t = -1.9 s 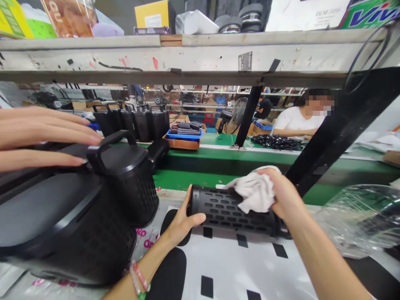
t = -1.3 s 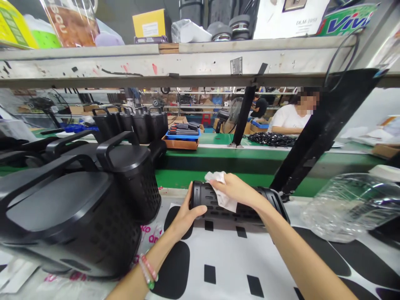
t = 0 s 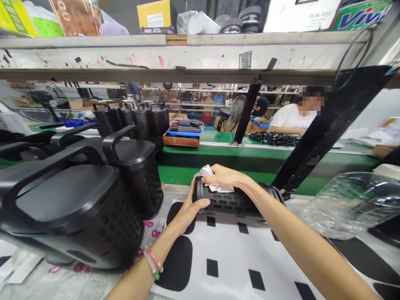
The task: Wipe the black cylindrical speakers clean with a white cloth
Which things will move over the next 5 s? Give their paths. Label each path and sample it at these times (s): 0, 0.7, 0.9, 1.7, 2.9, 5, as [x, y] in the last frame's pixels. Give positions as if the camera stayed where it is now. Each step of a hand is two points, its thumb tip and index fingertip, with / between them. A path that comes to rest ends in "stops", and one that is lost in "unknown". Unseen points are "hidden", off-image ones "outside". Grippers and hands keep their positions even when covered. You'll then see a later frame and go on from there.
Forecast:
white cloth: [216, 180] [215, 180] [216, 180] [205, 181] [236, 206] hidden
black cylindrical speaker: [236, 200] [236, 200] [236, 200] hidden [250, 216] [253, 240]
right hand: [204, 182]/[210, 183] [204, 182]/[210, 183] [204, 181]/[210, 183] [194, 196]/[192, 194] [217, 226]/[204, 212] unknown

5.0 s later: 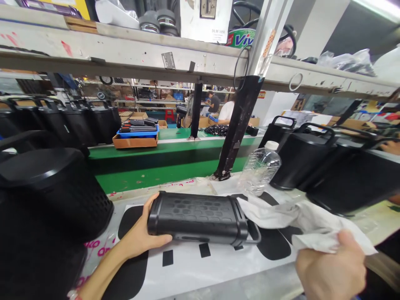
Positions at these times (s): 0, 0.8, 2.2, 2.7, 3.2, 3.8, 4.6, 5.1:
white cloth: hidden [226, 215] hidden [248, 233] [272, 236] [234, 192] [229, 192] [250, 198]
black cylindrical speaker: [199, 218] [198, 211] [200, 209] [198, 207] [197, 206] [192, 201] stops
left hand: [168, 232]/[157, 194] [171, 235]/[157, 190] [174, 234]/[156, 188] [176, 220]/[157, 186] [176, 213]/[155, 184] [173, 202]/[157, 181] [171, 193]/[160, 178] [169, 192]/[160, 179]

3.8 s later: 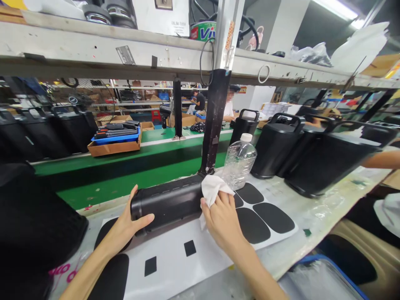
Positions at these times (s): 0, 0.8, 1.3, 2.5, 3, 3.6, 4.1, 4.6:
white cloth: [214, 190] [208, 190] [227, 194] [218, 197] [220, 209] [224, 188] [213, 180] [142, 205]
black cylindrical speaker: [174, 204] [173, 201] [176, 201] [175, 203] [176, 205] [182, 205] [177, 205] [182, 204]
left hand: [151, 209]/[135, 188] [149, 200]/[139, 184] [147, 199]/[139, 185] [149, 208]/[137, 187] [148, 227]/[129, 192] [150, 236]/[140, 193] [150, 236]/[137, 192] [146, 233]/[138, 192]
right hand: [205, 206]/[203, 194] [203, 203]/[194, 196] [223, 183]/[234, 196] [208, 189]/[218, 194] [215, 175]/[217, 189] [223, 174]/[222, 188] [209, 184]/[205, 180] [131, 228]/[119, 211]

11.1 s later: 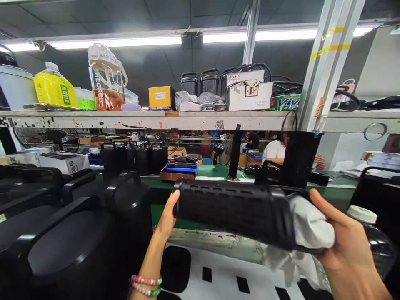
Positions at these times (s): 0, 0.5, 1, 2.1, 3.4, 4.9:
white cloth: hidden [224, 205] [222, 203] [218, 237] [199, 230] [363, 258]
black cylindrical speaker: [234, 212] [211, 191] [203, 189] stops
black cylindrical speaker: [270, 177] [270, 177] [270, 177] [270, 177] [270, 177] [252, 208]
left hand: [180, 191]/[182, 182] [189, 194]/[185, 181] [212, 218]/[209, 201] [190, 193]/[195, 195] [243, 267]/[237, 241] [195, 199]/[200, 186]

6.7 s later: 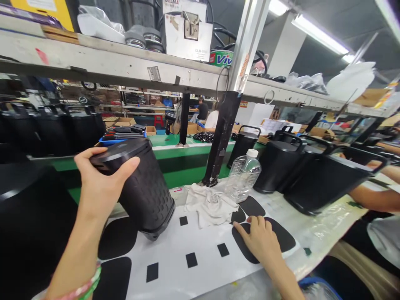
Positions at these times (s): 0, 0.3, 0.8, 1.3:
left hand: [137, 161]/[104, 150] [139, 163]/[103, 150] [147, 166]/[110, 150] [145, 167]/[110, 149]
right hand: [238, 220]/[246, 223] [240, 218]/[249, 224] [249, 222]/[252, 227] [262, 226]/[261, 233]

